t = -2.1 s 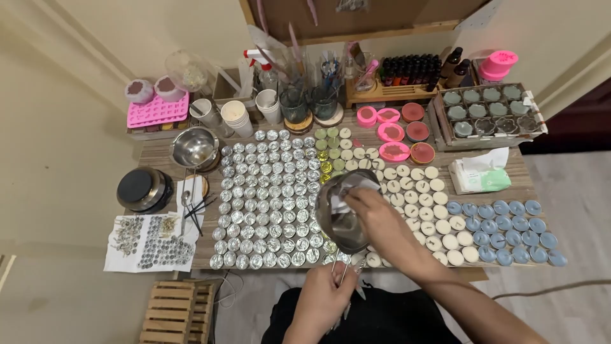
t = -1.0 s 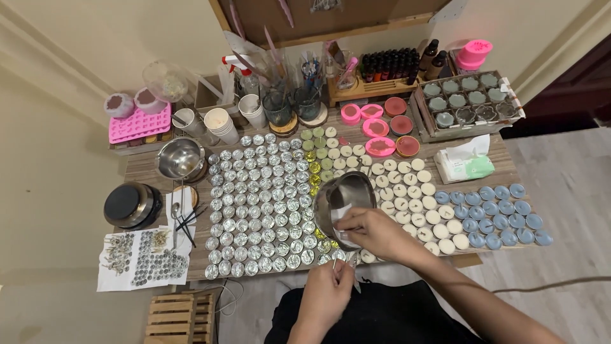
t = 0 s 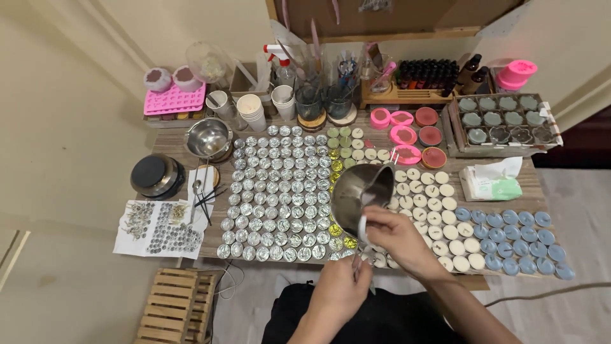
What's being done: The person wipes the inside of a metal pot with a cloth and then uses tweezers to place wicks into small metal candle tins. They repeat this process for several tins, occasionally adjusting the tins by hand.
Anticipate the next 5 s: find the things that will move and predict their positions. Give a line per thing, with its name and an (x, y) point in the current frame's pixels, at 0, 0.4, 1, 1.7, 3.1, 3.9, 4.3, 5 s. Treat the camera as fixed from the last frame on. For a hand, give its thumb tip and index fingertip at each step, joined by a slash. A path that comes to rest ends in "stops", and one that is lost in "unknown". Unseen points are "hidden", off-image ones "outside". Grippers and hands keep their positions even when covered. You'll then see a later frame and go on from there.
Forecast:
steel melting pot with wire handle: (362, 199) (358, 199) (370, 196) (437, 218) (428, 222) (428, 215) (433, 227) (437, 224)
white wiping tissue: (364, 227) (364, 198) (365, 204) (437, 230) (427, 216) (433, 230) (443, 205) (439, 213)
left hand: (369, 264)/(359, 275) (366, 261)/(359, 273) (371, 256)/(368, 272) (425, 277)/(419, 291) (420, 278)/(410, 294) (418, 275)/(411, 286) (424, 284)/(413, 297) (427, 282)/(411, 299)
right hand: (366, 234)/(357, 221) (359, 203)/(357, 185) (367, 224)/(359, 206) (439, 229)/(437, 214) (418, 232)/(416, 226) (425, 235)/(425, 230) (432, 216)/(434, 207) (428, 223)/(431, 216)

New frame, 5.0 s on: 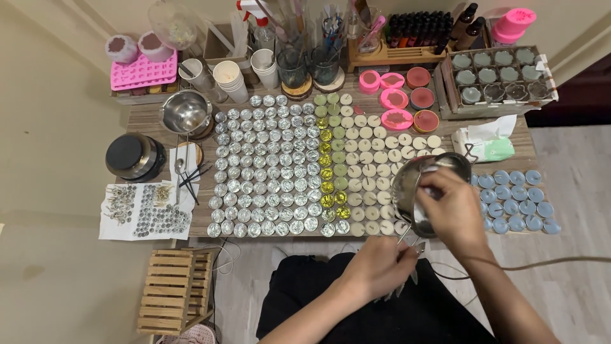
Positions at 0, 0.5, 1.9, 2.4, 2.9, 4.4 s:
steel melting pot with wire handle: (428, 191) (418, 196) (404, 179) (398, 172) (387, 172) (67, 175)
white wiping tissue: (430, 180) (423, 187) (413, 187) (409, 180) (398, 185) (318, 150)
left hand: (417, 250)/(401, 267) (407, 253)/(399, 266) (396, 242)/(390, 252) (392, 230)/(380, 240) (383, 231)/(372, 243) (104, 219)/(103, 229)
right hand: (418, 190)/(421, 184) (421, 183)/(424, 178) (404, 202)/(404, 196) (405, 184)/(406, 177) (395, 181)/(396, 175) (327, 151)/(323, 141)

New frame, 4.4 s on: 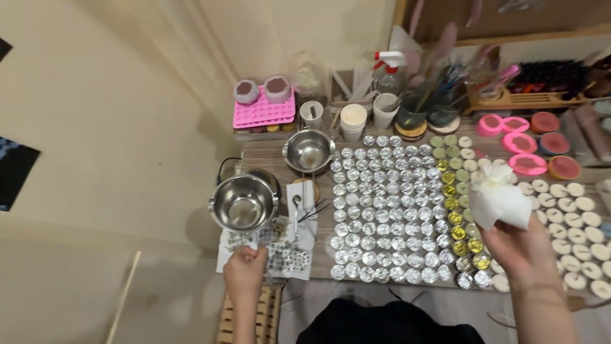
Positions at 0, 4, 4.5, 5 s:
steel melting pot with wire handle: (243, 203) (250, 169) stops
left hand: (262, 249)/(258, 260) (374, 196)/(357, 189) (185, 269)/(190, 266) (255, 282)/(208, 261)
right hand: (517, 197)/(503, 187) outside (522, 224)/(518, 214) (442, 229)/(437, 227)

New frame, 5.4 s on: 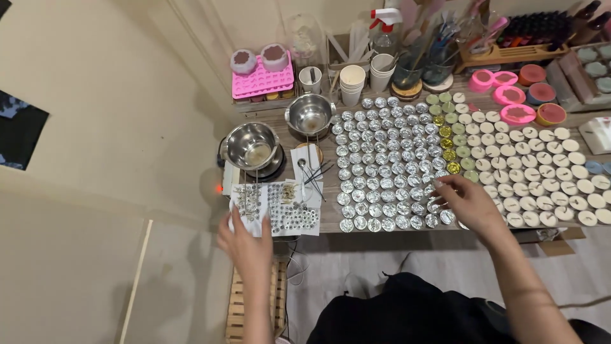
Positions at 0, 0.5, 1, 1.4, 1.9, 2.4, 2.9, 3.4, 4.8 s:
left hand: (266, 219)/(235, 207) (253, 188)/(240, 182) (262, 204)/(219, 196) (272, 263)/(225, 261) (310, 228)/(262, 219) (344, 239)/(299, 234) (353, 233)/(310, 225) (349, 229)/(307, 221) (334, 242)/(291, 241)
right hand: (438, 186)/(436, 185) (472, 199)/(470, 200) (468, 203)/(470, 198) (480, 202)/(478, 196) (522, 205)/(524, 202) (532, 165)/(527, 157) (518, 171)/(508, 158) (504, 155)/(498, 132) (452, 186)/(451, 182)

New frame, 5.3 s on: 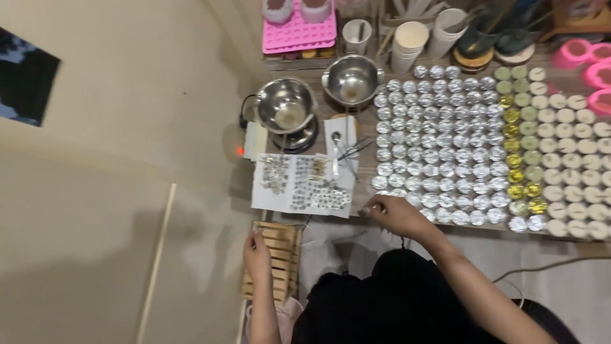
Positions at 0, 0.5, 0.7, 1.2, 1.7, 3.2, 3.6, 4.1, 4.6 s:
black tweezers: (349, 165) (349, 165) (349, 165) (349, 165) (349, 165) (284, 207) (283, 199) (281, 195) (283, 191)
left hand: (256, 232)/(255, 233) (244, 189)/(248, 192) (252, 184)/(254, 188) (249, 185)/(253, 184) (251, 183)/(253, 182) (248, 209)/(237, 206) (262, 208)/(250, 207) (267, 202)/(262, 201) (265, 202)/(262, 201)
right hand: (367, 215)/(369, 213) (320, 183)/(326, 184) (301, 197)/(305, 205) (305, 204)/(308, 207) (331, 179)/(336, 178) (280, 214)/(279, 207) (283, 198)/(286, 200) (280, 199)/(283, 199) (284, 186)/(286, 194)

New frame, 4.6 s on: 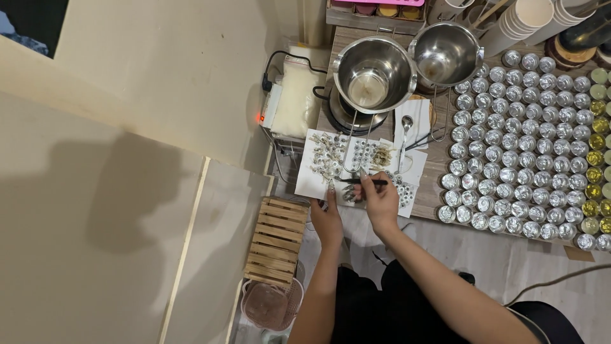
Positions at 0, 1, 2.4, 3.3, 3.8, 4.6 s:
black tweezers: (363, 182) (362, 178) (495, 194) (559, 175) outside outside
small candle wick with metal tab: hidden (332, 181) (428, 183) (479, 176) (517, 180) outside
left hand: (331, 190)/(321, 186) (329, 193)/(313, 191) (416, 186)/(414, 175) (460, 190)/(460, 181) (487, 188)/(485, 187) (591, 219)/(570, 209)
right hand: (363, 176)/(363, 185) (363, 171)/(363, 178) (499, 191)/(493, 198) (566, 169)/(556, 178) outside/(601, 192) outside

